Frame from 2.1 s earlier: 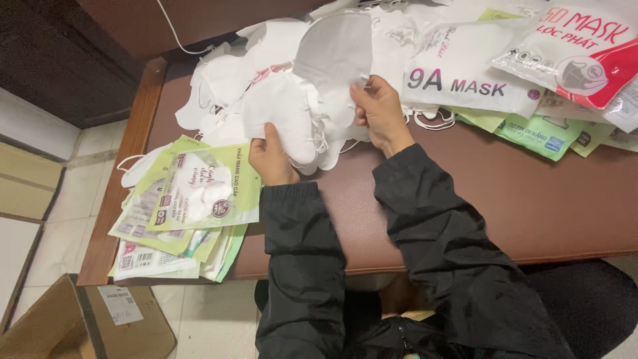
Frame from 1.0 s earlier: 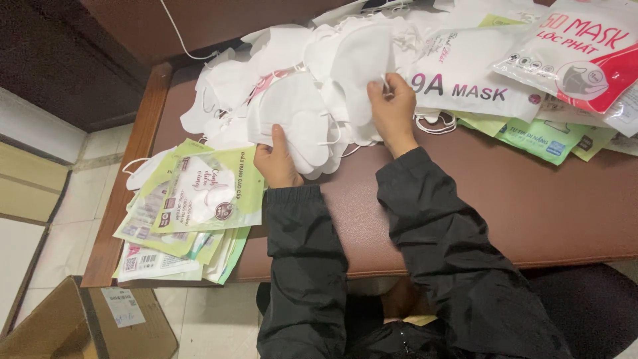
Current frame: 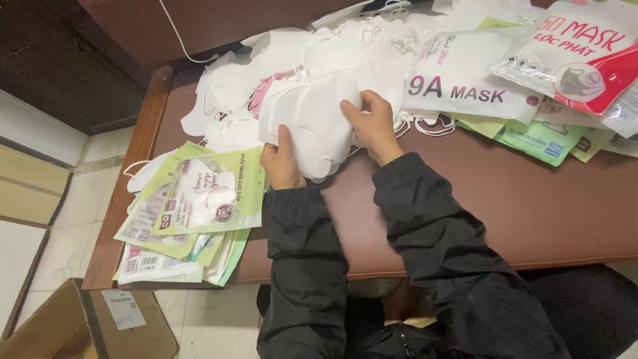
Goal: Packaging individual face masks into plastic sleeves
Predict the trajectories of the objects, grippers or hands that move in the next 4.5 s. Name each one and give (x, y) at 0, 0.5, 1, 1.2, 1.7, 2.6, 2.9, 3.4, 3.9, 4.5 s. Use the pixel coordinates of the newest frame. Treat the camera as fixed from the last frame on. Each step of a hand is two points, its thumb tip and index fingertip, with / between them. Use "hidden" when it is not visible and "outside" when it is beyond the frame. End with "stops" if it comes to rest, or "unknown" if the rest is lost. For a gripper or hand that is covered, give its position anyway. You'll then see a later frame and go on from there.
stack of white face masks: (299, 128) (302, 130) (298, 128) (296, 128) (307, 131) (306, 128) (301, 127) (319, 125) (321, 133) (320, 132)
white face mask: (324, 115) (304, 126) (300, 124) (298, 124) hidden hidden hidden hidden hidden hidden
white face mask: hidden (354, 88) (353, 98) (359, 70) (311, 119) (309, 121) (304, 121) hidden hidden hidden
white face mask: hidden hidden hidden hidden hidden (362, 87) (350, 87) (328, 98) (321, 104) (317, 99)
left hand: (282, 122)/(285, 128) (293, 124)/(290, 127) (284, 127)/(283, 130) (280, 128)/(279, 132) (296, 124)/(286, 125) (294, 128)/(282, 142) (282, 129)/(264, 131) (299, 122)/(298, 115) (314, 118)/(307, 112) (311, 121)/(317, 104)
right hand: (345, 102)/(349, 101) (324, 110)/(333, 109) (371, 104)/(378, 99) (388, 79)/(392, 79) (339, 105)/(344, 107) (362, 114)/(374, 106) (363, 98)/(370, 99) (344, 102)/(352, 87) (332, 108)/(329, 114) (331, 103)/(333, 83)

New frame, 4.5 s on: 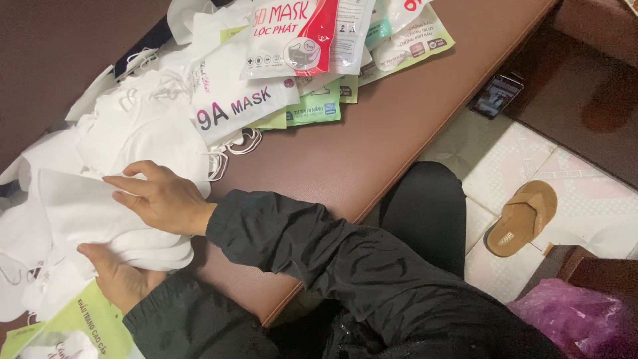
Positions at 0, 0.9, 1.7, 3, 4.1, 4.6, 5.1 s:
stack of white face masks: (125, 234) (123, 227) (111, 229) (117, 217) (92, 244) (107, 234) (104, 225)
white face mask: (90, 209) (103, 177) (91, 213) (103, 205) (85, 244) hidden hidden
white face mask: hidden hidden hidden (159, 149) (158, 153) (142, 146) (91, 219)
left hand: (84, 244)/(96, 212) (85, 244)/(102, 220) (112, 235)/(98, 232) (83, 242)/(104, 228) (68, 277)/(78, 285) (77, 255)/(81, 259) (42, 251)/(86, 229)
right hand: (117, 198)/(104, 179) (124, 171)/(125, 168) (112, 207)/(116, 202) (120, 224)/(103, 207) (165, 210)/(157, 171) (152, 160)/(145, 152) (117, 241)/(103, 229)

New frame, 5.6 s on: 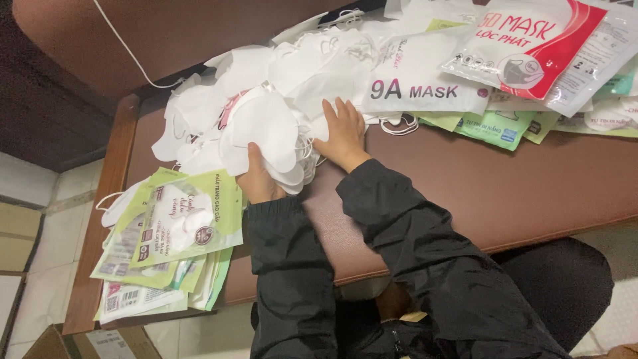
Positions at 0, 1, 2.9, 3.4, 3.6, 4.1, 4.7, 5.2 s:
stack of white face masks: (264, 138) (267, 137) (304, 127) (297, 139) (298, 147) (307, 154) (287, 142) (263, 149)
left hand: (244, 138)/(250, 144) (254, 143)/(247, 150) (298, 130)/(301, 125) (291, 142)/(259, 130) (297, 139)/(282, 131) (306, 141)/(293, 143) (273, 144)/(266, 134) (250, 151)/(244, 143)
right hand: (314, 144)/(324, 102) (331, 99)/(332, 96) (326, 107)/(320, 109) (340, 114)/(344, 97) (333, 115)/(337, 90) (322, 138)/(329, 102) (320, 106)/(321, 101) (327, 118)/(329, 103)

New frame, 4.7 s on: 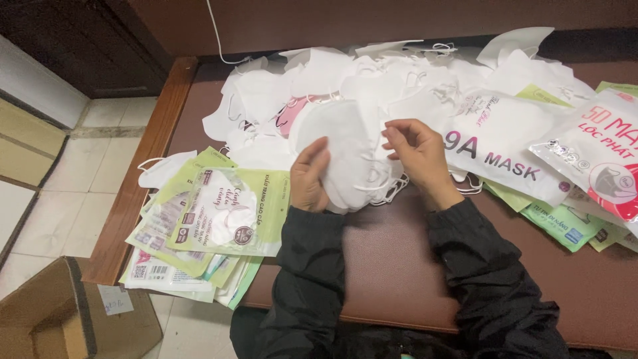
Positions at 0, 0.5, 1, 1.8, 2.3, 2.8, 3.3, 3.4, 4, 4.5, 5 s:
stack of white face masks: (341, 155) (314, 153) (318, 151) (319, 147) (323, 147) (343, 162) (348, 163) (341, 156) (329, 152) (324, 150) (342, 159)
white face mask: hidden (363, 137) (365, 124) (319, 141) (321, 141) hidden hidden hidden hidden hidden hidden
white face mask: hidden hidden hidden (378, 151) (393, 124) (360, 146) (356, 157) (343, 153) (331, 150) hidden hidden
white face mask: hidden hidden hidden hidden hidden hidden hidden hidden (385, 149) (398, 137) (364, 161)
left hand: (327, 153)/(322, 139) (302, 152)/(297, 141) (310, 151)/(305, 141) (305, 146)/(304, 144) (314, 149)/(296, 137) (325, 146)/(330, 137) (332, 150)/(331, 149) (324, 150)/(318, 141) (316, 152)/(315, 140) (310, 153)/(309, 140) (338, 149)/(336, 145)
right hand: (389, 130)/(391, 124) (388, 141)/(395, 126) (382, 130)/(385, 125) (382, 150)/(401, 125) (425, 119)/(426, 117) (392, 132)/(393, 132) (387, 134)/(387, 133) (391, 134)/(396, 126) (392, 154)/(409, 124) (431, 118)/(433, 117) (395, 130)/(397, 127)

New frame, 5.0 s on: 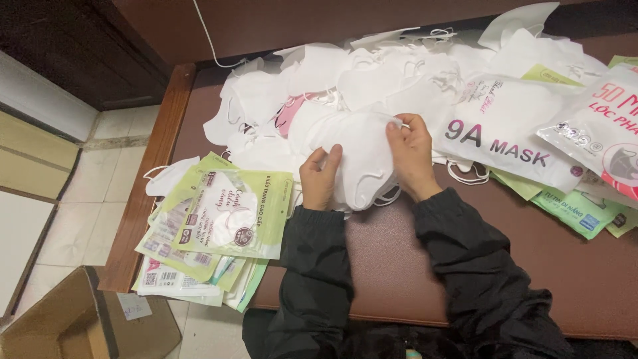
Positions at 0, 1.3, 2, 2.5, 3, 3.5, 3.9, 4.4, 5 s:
stack of white face masks: (341, 158) (344, 159) (322, 152) (324, 153) (342, 161) (333, 156) (332, 156) (330, 157) (310, 148)
white face mask: hidden (366, 148) (324, 150) hidden hidden hidden hidden hidden hidden
white face mask: hidden hidden (375, 158) (392, 125) (352, 159) (333, 154) (332, 154) hidden hidden
white face mask: hidden hidden hidden hidden hidden (381, 145) (394, 129) (332, 156) (308, 147)
white face mask: hidden hidden hidden hidden hidden hidden hidden (378, 131) (377, 111)
left hand: (336, 147)/(334, 143) (313, 147)/(316, 137) (305, 151)/(285, 136) (304, 147)/(304, 139) (328, 147)/(327, 146) (308, 145)/(308, 143) (311, 145)/(309, 143) (310, 144)/(311, 146) (285, 145)/(283, 143)
right hand: (393, 124)/(396, 121) (407, 116)/(409, 112) (390, 152)/(393, 143) (425, 105)/(427, 104) (387, 126)/(393, 119) (399, 128)/(403, 126) (429, 104)/(433, 101) (390, 122)/(394, 117) (406, 118)/(408, 103)

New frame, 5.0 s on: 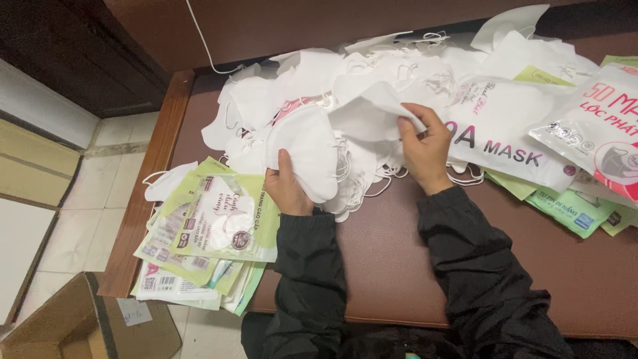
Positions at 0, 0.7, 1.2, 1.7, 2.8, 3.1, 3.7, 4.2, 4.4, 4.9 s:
stack of white face masks: (307, 153) (330, 164) (332, 163) (331, 161) (320, 153) (316, 154) (357, 142) (360, 151) (359, 155) (355, 173)
white face mask: (373, 115) (341, 154) (345, 150) (333, 159) hidden hidden hidden hidden hidden hidden
white face mask: hidden hidden hidden (391, 128) (318, 143) (313, 142) hidden hidden hidden hidden
left hand: (283, 150)/(281, 148) (311, 148)/(313, 148) (318, 149)/(313, 146) (312, 146)/(312, 146) (305, 146)/(302, 144) (305, 150)/(292, 144) (343, 166)/(333, 144) (359, 165)/(344, 145) (365, 171)/(346, 142) (351, 162)/(332, 135)
right hand: (402, 121)/(403, 107) (354, 169)/(353, 143) (369, 144)/(375, 125) (412, 114)/(412, 108) (381, 149)/(368, 130) (368, 170)/(364, 113) (366, 163)/(369, 146) (368, 167)/(367, 151) (370, 169)/(370, 157) (372, 175)/(368, 161)

